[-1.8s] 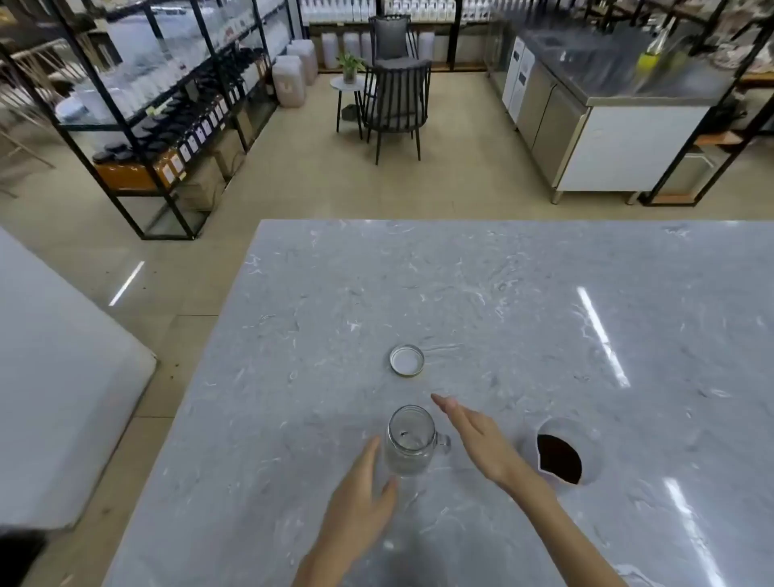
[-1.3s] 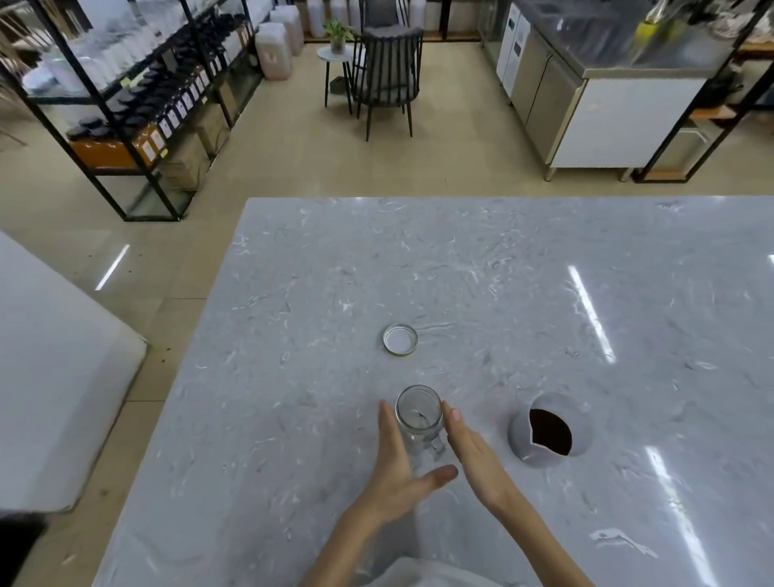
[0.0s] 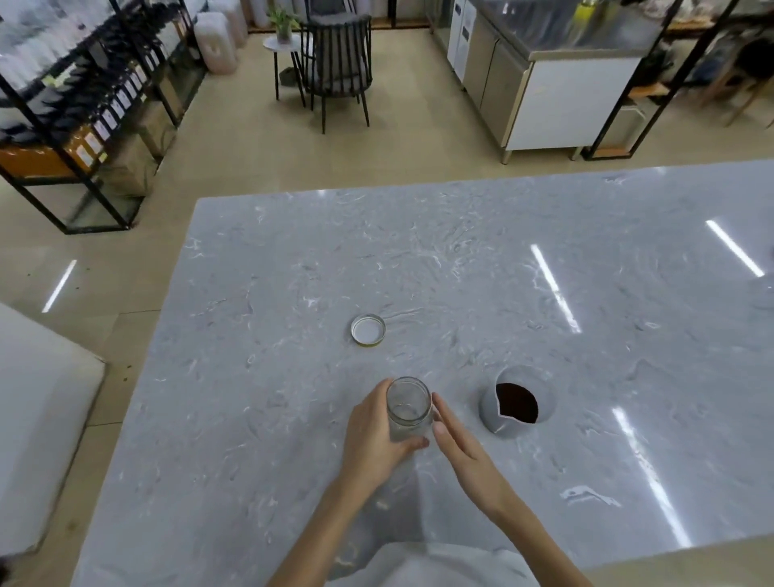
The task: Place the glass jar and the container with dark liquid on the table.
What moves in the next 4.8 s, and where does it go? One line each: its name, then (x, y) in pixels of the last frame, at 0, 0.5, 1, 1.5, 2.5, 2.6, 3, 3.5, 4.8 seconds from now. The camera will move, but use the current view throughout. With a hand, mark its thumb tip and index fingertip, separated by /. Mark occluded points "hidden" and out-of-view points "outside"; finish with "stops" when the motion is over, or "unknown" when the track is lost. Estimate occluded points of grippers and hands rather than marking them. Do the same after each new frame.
translucent plastic measuring cup: (518, 401) (518, 401) (518, 401) (521, 413) (506, 416) (497, 416) (491, 414) (485, 404) (502, 407)
right hand: (434, 423)/(429, 391) (587, 405)/(593, 380) (566, 378)/(567, 356) (567, 408)/(575, 381) (540, 398)/(526, 377) (519, 416)/(527, 378) (472, 447)/(506, 380) (469, 424)/(501, 374) (484, 431)/(522, 380)

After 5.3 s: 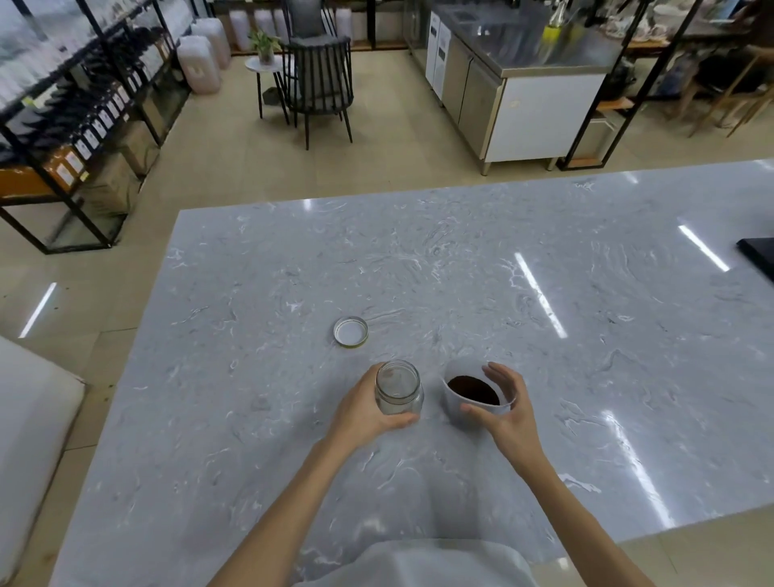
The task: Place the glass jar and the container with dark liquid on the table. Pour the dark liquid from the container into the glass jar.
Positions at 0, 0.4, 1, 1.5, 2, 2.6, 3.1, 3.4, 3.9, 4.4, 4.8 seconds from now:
glass jar with handle: (398, 389) (406, 382) (405, 383) (424, 388) (466, 340) (499, 247) (507, 228) (510, 227) (507, 226) (508, 227) (505, 221)
translucent plastic measuring cup: (474, 390) (485, 386) (487, 388) (487, 374) (510, 303) (540, 198) (551, 169) (551, 169) (546, 169) (546, 168) (542, 162)
left hand: (420, 419)/(397, 368) (426, 410)/(402, 362) (424, 410)/(400, 363) (443, 414)/(417, 368) (490, 364)/(443, 329) (520, 270)/(464, 234) (534, 245)/(474, 212) (539, 246)/(478, 214) (537, 245)/(475, 210) (536, 243)/(474, 211) (538, 236)/(474, 202)
right hand: (461, 409)/(487, 367) (471, 405)/(504, 360) (472, 400)/(498, 365) (475, 400)/(491, 349) (512, 339)/(501, 281) (542, 244)/(523, 175) (555, 219)/(536, 140) (558, 218)/(536, 140) (555, 215)/(528, 139) (558, 216)/(526, 137) (555, 205)/(520, 134)

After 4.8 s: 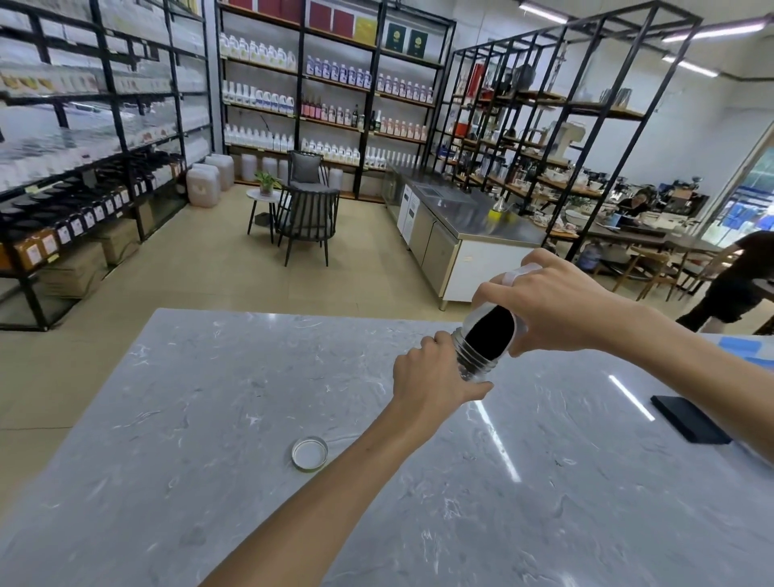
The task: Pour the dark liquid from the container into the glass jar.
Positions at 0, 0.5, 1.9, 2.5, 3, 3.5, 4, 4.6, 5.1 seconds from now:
glass jar with handle: (466, 363) (462, 360) (449, 363) (448, 368) (445, 368) (444, 372) (449, 383) (451, 326) (453, 304)
translucent plastic measuring cup: (493, 324) (489, 321) (471, 324) (470, 321) (468, 322) (466, 326) (472, 328) (509, 186) (555, 97)
left hand: (492, 379)/(441, 344) (486, 374)/(437, 340) (474, 377)/(427, 346) (474, 378)/(428, 350) (470, 379)/(424, 350) (468, 384)/(424, 356) (478, 388)/(432, 363) (480, 292)/(472, 290) (470, 280)/(483, 268)
right hand: (504, 357)/(477, 303) (503, 352)/(470, 300) (491, 347)/(453, 302) (487, 351)/(448, 301) (487, 355)/(450, 306) (486, 359)/(444, 312) (495, 353)/(447, 318) (515, 213)/(470, 226) (541, 152)/(502, 127)

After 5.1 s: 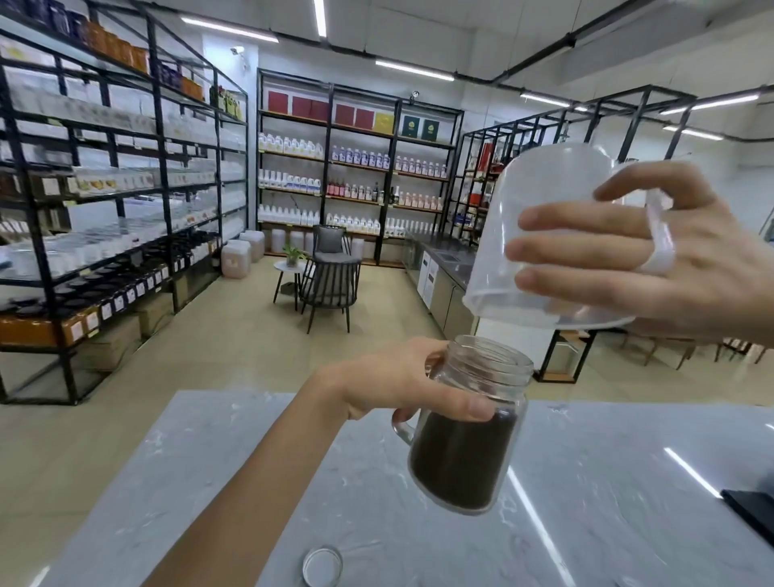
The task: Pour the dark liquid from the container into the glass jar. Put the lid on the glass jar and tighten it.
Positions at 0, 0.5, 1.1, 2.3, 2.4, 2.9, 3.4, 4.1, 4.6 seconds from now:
glass jar with handle: (469, 427) (457, 424) (455, 433) outside outside outside outside outside outside
translucent plastic measuring cup: (554, 236) (531, 266) (541, 286) outside outside outside outside stops
gold metal jar lid: (322, 566) (322, 566) (322, 566) (322, 566) (322, 566) (322, 566) (322, 566) (336, 554) outside
left hand: (485, 404)/(499, 382) (472, 399)/(484, 379) (473, 405)/(481, 383) outside outside outside outside outside outside
right hand: (547, 273)/(505, 257) (534, 275)/(491, 277) (532, 327)/(506, 263) outside outside outside outside/(430, 568) (324, 572)/(341, 533) outside

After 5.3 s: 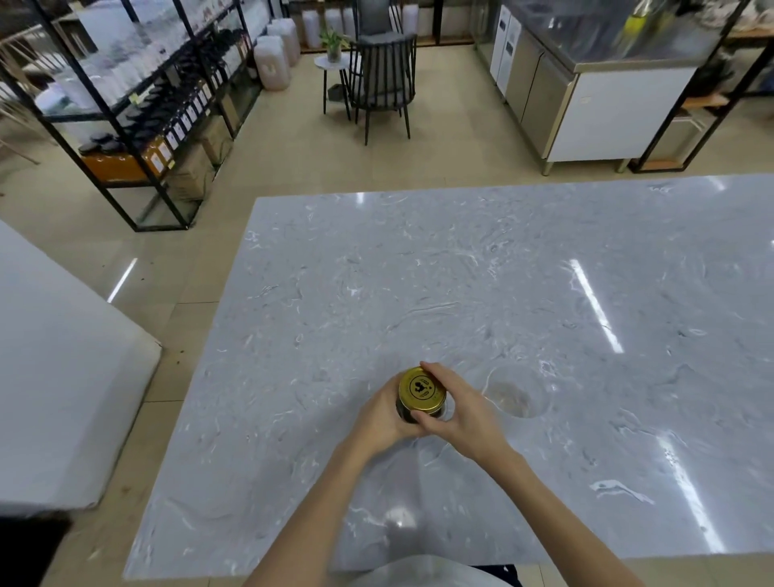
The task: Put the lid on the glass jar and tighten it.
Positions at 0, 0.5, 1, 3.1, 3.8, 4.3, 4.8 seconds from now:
glass jar with handle: (417, 403) (419, 402) (416, 403) hidden (414, 385) stops
gold metal jar lid: (421, 390) (421, 390) (419, 393) hidden (414, 372) stops
left hand: (440, 428)/(425, 375) (440, 427)/(425, 375) (439, 433)/(426, 382) (426, 419)/(409, 384) (419, 407)/(407, 362) (433, 403)/(421, 361) (431, 384)/(421, 369)
right hand: (414, 414)/(422, 364) (415, 417)/(420, 367) (420, 421)/(413, 368) (384, 363)/(393, 338) (402, 384)/(399, 345) (396, 380)/(413, 333) (396, 379)/(401, 351)

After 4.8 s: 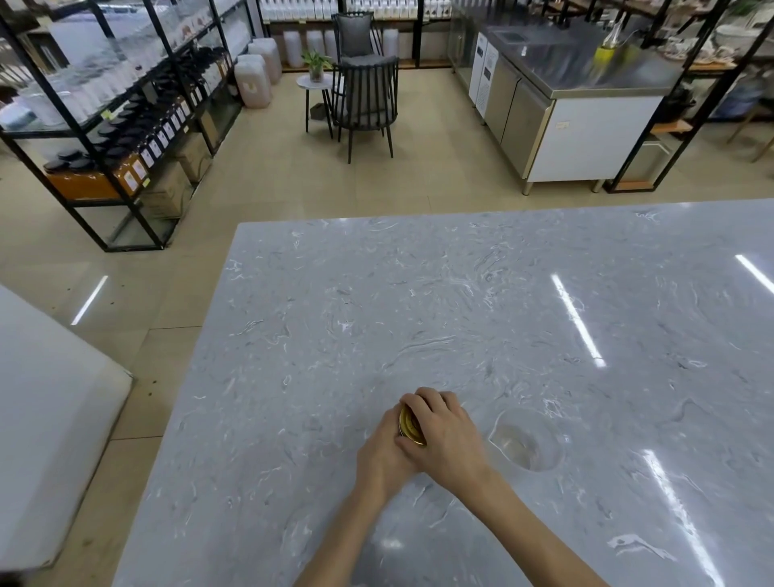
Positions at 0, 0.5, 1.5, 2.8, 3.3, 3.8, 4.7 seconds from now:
glass jar with handle: (412, 433) (414, 429) hidden hidden hidden (412, 435) (422, 403)
gold metal jar lid: (418, 424) (419, 419) (420, 419) (416, 436) (412, 431) (420, 423) (417, 390)
left hand: (436, 438)/(422, 415) (436, 454)/(420, 408) (433, 431)/(427, 421) (435, 451)/(428, 431) (420, 457)/(422, 429) (435, 455)/(396, 412) (429, 423)/(423, 368)
right hand: (398, 433)/(402, 399) (394, 429)/(405, 384) (400, 412)/(406, 406) (397, 431)/(397, 422) (397, 421)/(400, 423) (418, 445)/(411, 406) (479, 404)/(492, 376)

